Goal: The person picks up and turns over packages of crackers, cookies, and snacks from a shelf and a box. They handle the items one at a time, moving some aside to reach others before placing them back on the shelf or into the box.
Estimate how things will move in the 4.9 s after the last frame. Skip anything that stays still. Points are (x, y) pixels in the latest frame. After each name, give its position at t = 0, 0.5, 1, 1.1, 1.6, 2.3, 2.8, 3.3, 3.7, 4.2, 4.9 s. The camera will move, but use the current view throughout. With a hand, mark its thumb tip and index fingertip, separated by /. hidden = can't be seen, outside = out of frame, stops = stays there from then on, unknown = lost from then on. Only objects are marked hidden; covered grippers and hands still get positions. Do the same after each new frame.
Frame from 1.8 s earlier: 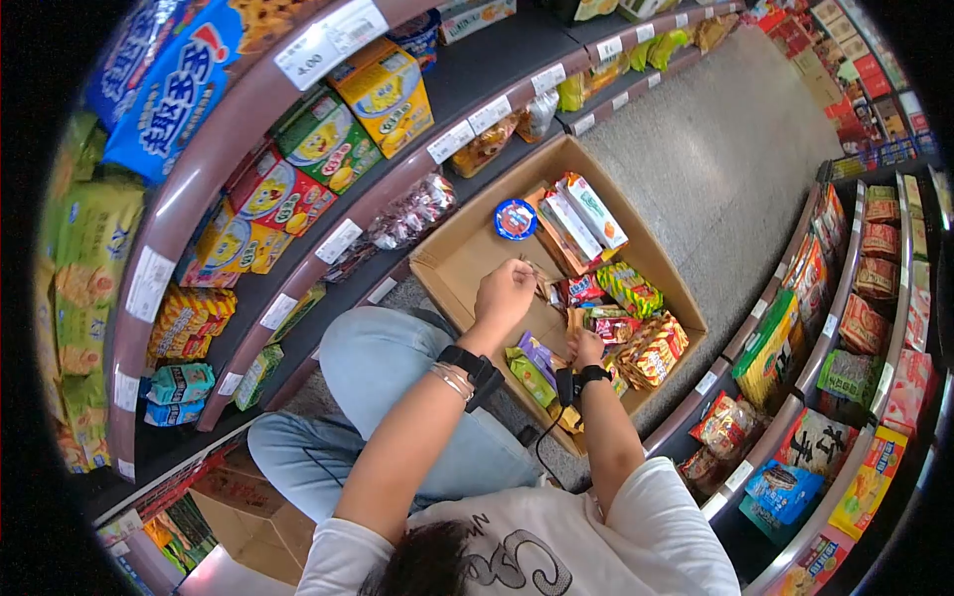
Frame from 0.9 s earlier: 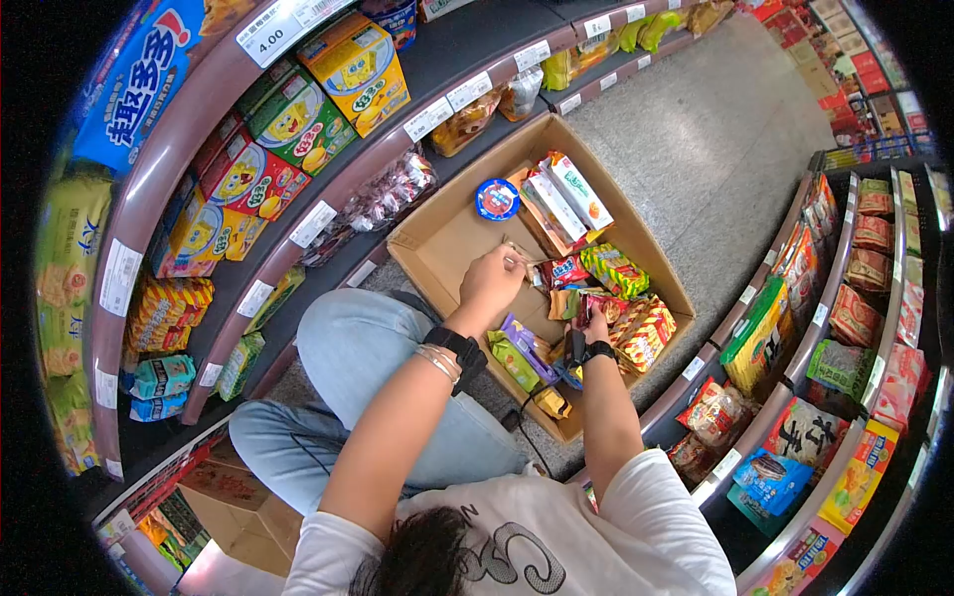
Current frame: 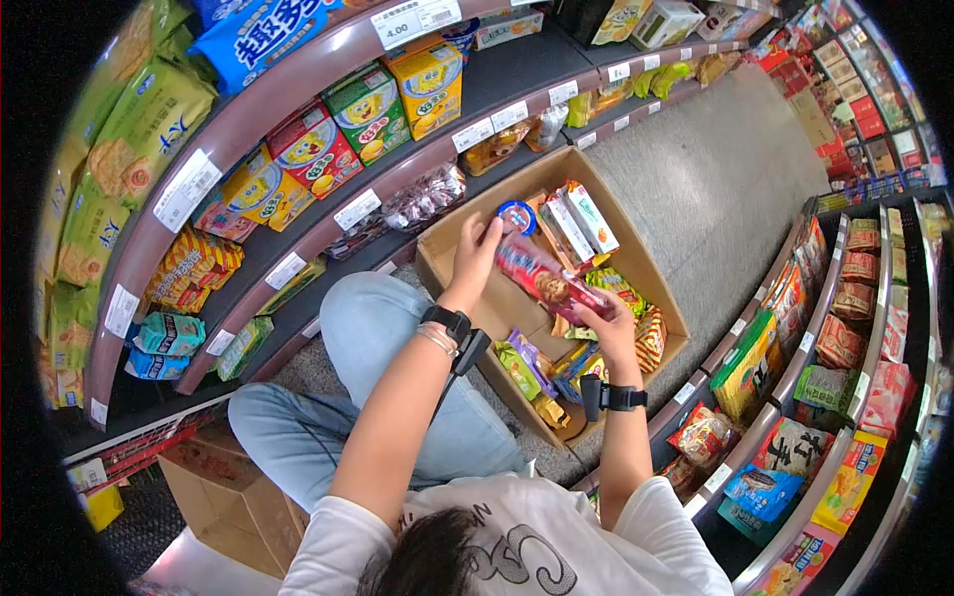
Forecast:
red cookie pack: (549, 277) (552, 273) (533, 267) (534, 267) (537, 266) (528, 270) (535, 261) (473, 151) (331, 19) outside outside
left hand: (496, 222)/(484, 220) (494, 230)/(500, 238) (483, 236)/(490, 230) (484, 235)/(486, 225) (491, 236)/(493, 235) (482, 233)/(477, 210) (483, 236)/(491, 222) (375, 170)/(365, 160) (246, 92)/(198, 93) (222, 72)/(187, 70) (228, 56)/(199, 20)
right hand: (577, 306)/(583, 292) (604, 278)/(598, 272) (591, 278)/(594, 255) (593, 279)/(601, 250) (586, 280)/(587, 264) (594, 278)/(598, 265) (584, 289)/(585, 273) (540, 157)/(563, 121) (421, 2)/outside outside outside

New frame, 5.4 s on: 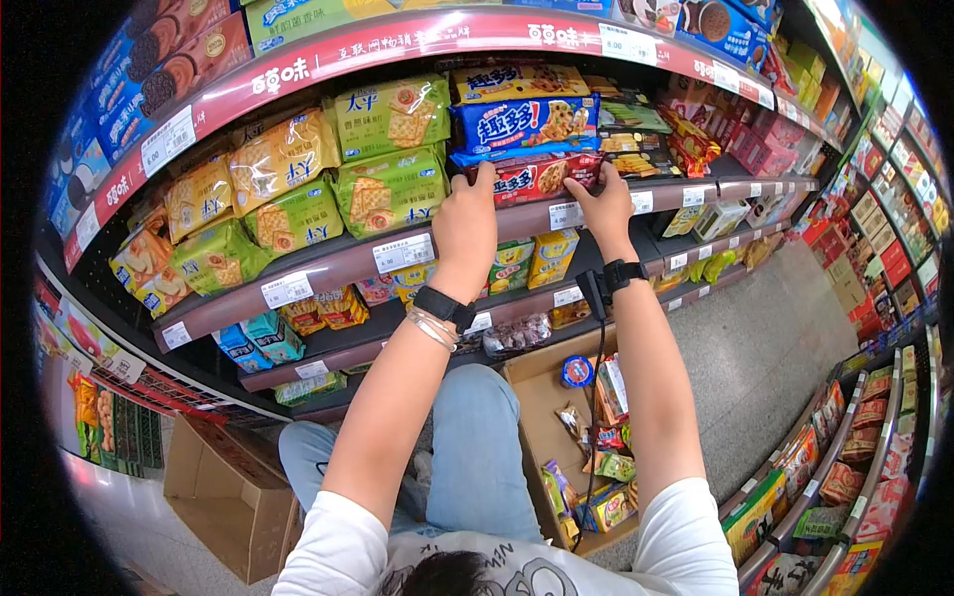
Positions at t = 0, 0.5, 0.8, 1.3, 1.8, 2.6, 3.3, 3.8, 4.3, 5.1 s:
red cookie pack: (534, 179) (497, 185) stops
green cracker pack: (555, 493) (555, 493) (555, 493) (555, 493) (548, 474) (558, 484) (583, 443) (600, 414) (521, 397) (326, 367)
left hand: (482, 193)/(482, 172) (499, 194)/(477, 166) (541, 257)/(534, 252) (565, 413)/(562, 411) (575, 413)/(572, 410) (571, 420)/(568, 418) (569, 426)/(558, 418) (585, 399)/(585, 400) (488, 387)/(496, 372) (307, 395)/(307, 370)
right hand: (566, 184)/(597, 167) (584, 201)/(615, 189) (595, 293)/(602, 290) (582, 457)/(588, 457) (538, 480)/(552, 465) (547, 478)/(554, 469) (595, 455)/(604, 442) (622, 429)/(619, 419) (564, 409)/(558, 388) (381, 370)/(389, 348)

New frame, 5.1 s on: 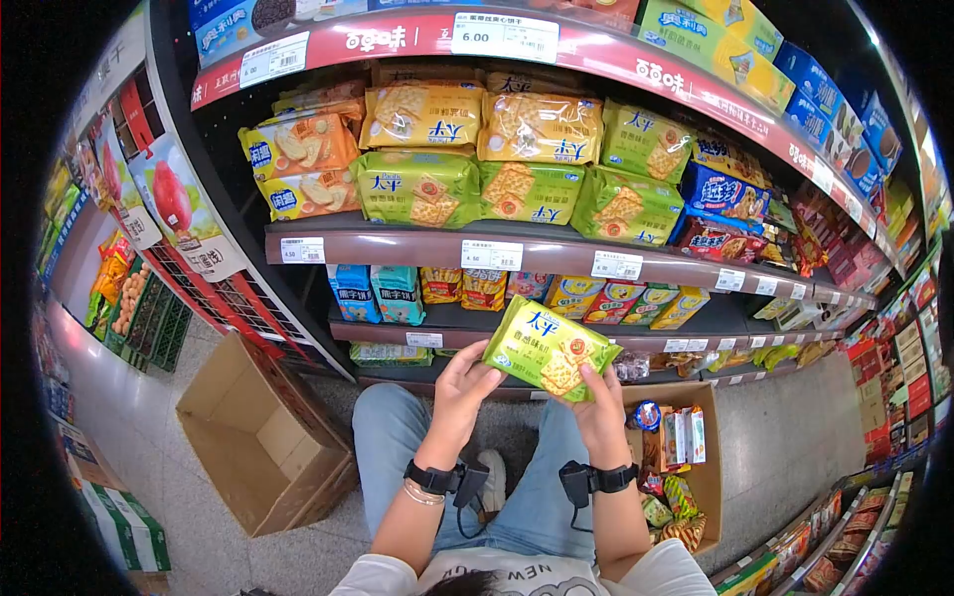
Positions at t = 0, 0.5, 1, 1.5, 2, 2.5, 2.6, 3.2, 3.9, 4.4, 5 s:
green cracker pack: (550, 349) (549, 355) (541, 351) (530, 353) (542, 346) (461, 228) (452, 202) (424, 128) (421, 128) (420, 130) (428, 130)
left hand: (497, 371)/(491, 344) (508, 360)/(496, 330) (522, 389)/(526, 349) (482, 371)/(521, 343) (510, 355)/(484, 314) (432, 251)/(404, 232) (417, 225)/(385, 205) (393, 146)/(355, 116) (393, 152)/(345, 117) (394, 153)/(332, 126) (640, 274)/(630, 252)
right hand: (586, 366)/(583, 347) (579, 386)/(590, 346) (538, 430)/(538, 382) (550, 414)/(570, 358) (576, 375)/(578, 335) (502, 264)/(531, 229) (492, 237)/(527, 202) (455, 156)/(494, 124) (449, 158)/(489, 122) (454, 162)/(501, 130) (657, 294)/(663, 292)

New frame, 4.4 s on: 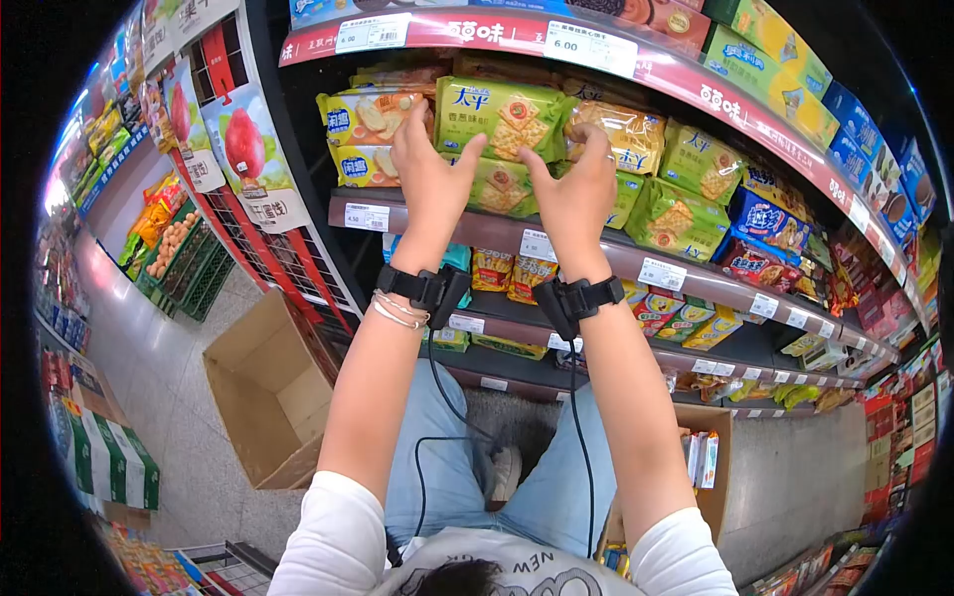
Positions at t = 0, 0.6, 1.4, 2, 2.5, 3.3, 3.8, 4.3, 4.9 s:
green cracker pack: (501, 121) (501, 141) stops
red and yellow striped snack bag: (681, 557) (681, 557) (681, 557) (690, 554) (687, 556) (670, 480) (690, 461) (604, 400) (514, 369)
left hand: (475, 137)/(420, 103) (684, 281)/(678, 260) (669, 477)/(668, 474) (654, 484)/(652, 482) (647, 479)/(644, 478) (679, 460)/(675, 464) (694, 444)/(686, 447) (612, 373)/(613, 363) (511, 383)/(497, 350)
right hand: (531, 154)/(577, 132) (697, 303)/(703, 302) (676, 520)/(683, 523) (694, 548)/(698, 568) (686, 549)/(691, 569) (689, 496)/(722, 471) (705, 467)/(710, 458) (633, 409)/(640, 384) (518, 385)/(541, 365)

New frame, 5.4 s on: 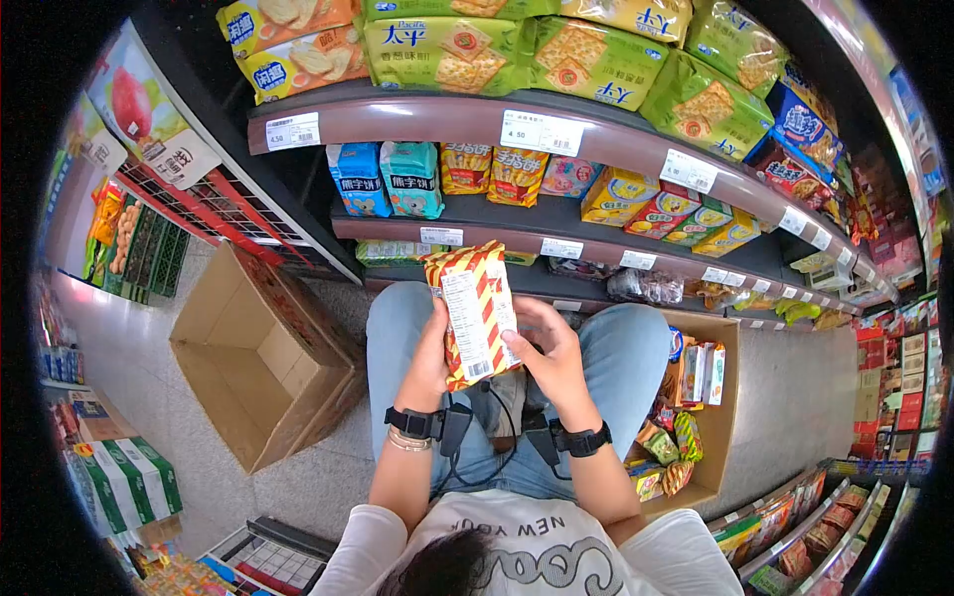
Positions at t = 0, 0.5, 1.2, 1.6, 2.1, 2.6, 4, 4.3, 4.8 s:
red and yellow striped snack bag: (474, 314) (506, 314) (521, 225) (518, 191) stops
left hand: (433, 298)/(473, 290) (490, 315)/(492, 283) (503, 247)/(486, 206) (504, 209)/(490, 174) (504, 218)/(483, 189) (497, 223)/(483, 193) (492, 212)/(475, 197) (488, 206)/(484, 197) (710, 324)/(710, 317)
right hand: (506, 335)/(515, 302) (531, 329)/(543, 312) (521, 248)/(547, 213) (519, 209)/(537, 183) (521, 216)/(546, 187) (525, 226)/(541, 204) (530, 220)/(544, 206) (566, 225)/(575, 219) (729, 363)/(731, 358)

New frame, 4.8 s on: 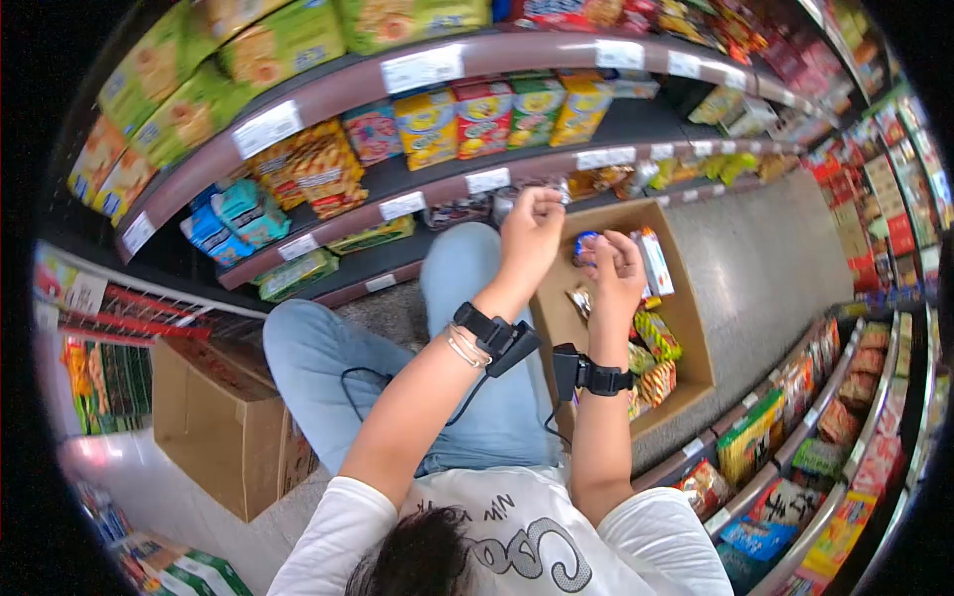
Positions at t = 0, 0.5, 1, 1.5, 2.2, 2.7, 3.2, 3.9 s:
red and yellow striped snack bag: (657, 383) (657, 383) (661, 375) (660, 380) (650, 321) (690, 319) (639, 300) (450, 221)
left hand: (557, 207)/(555, 199) (611, 304)/(610, 301) (607, 313)/(605, 311) (608, 322)/(606, 321) (642, 293)/(631, 288) (664, 336)/(661, 311) (643, 270)/(649, 264) (405, 226)/(408, 199)
right hand: (601, 241)/(606, 234) (651, 355)/(655, 360) (645, 369)/(660, 394) (667, 380)/(656, 387) (666, 356)/(681, 352) (698, 336)/(699, 330) (656, 321)/(666, 297) (455, 263)/(473, 227)

